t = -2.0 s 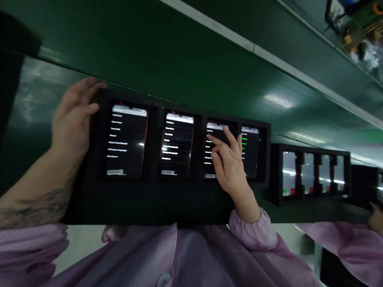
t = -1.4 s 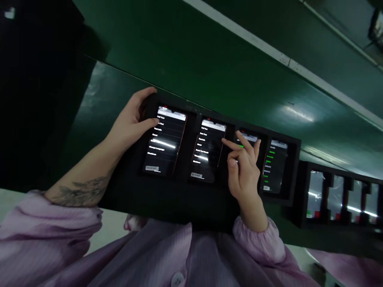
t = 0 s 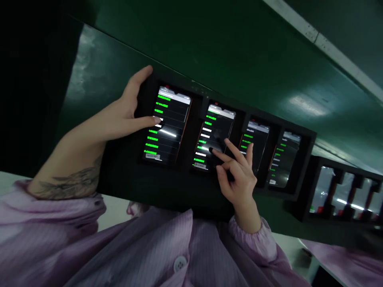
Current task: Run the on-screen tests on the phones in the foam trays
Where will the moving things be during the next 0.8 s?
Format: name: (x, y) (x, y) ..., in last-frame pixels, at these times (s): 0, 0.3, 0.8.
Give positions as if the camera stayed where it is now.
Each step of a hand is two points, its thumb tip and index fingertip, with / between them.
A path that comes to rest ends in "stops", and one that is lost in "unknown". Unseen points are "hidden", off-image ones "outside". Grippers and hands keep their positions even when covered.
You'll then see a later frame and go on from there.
left hand: (160, 126)/(148, 69) (153, 136)/(147, 73) (153, 139)/(152, 78)

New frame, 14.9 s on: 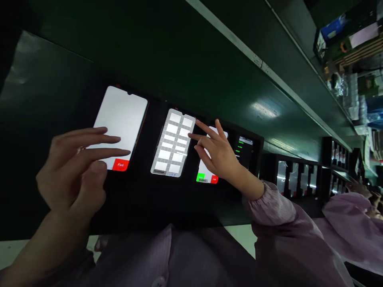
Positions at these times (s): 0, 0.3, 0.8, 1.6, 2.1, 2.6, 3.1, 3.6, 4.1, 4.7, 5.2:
right hand: (196, 144)/(191, 150) (197, 128)/(193, 136) (176, 119)/(170, 126) (157, 180)/(157, 180) (169, 190)/(168, 192) (188, 185)/(185, 191) (195, 144)/(189, 145) (184, 131)/(176, 128) (172, 191)/(171, 194) (175, 178)/(169, 180) (173, 164)/(164, 163)

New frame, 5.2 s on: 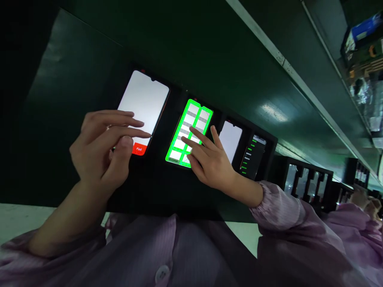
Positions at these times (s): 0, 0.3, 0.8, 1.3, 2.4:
right hand: (189, 156)/(179, 153) (206, 158)/(200, 162) (186, 144)/(177, 144) (207, 142)/(199, 147) (220, 124)/(208, 128)

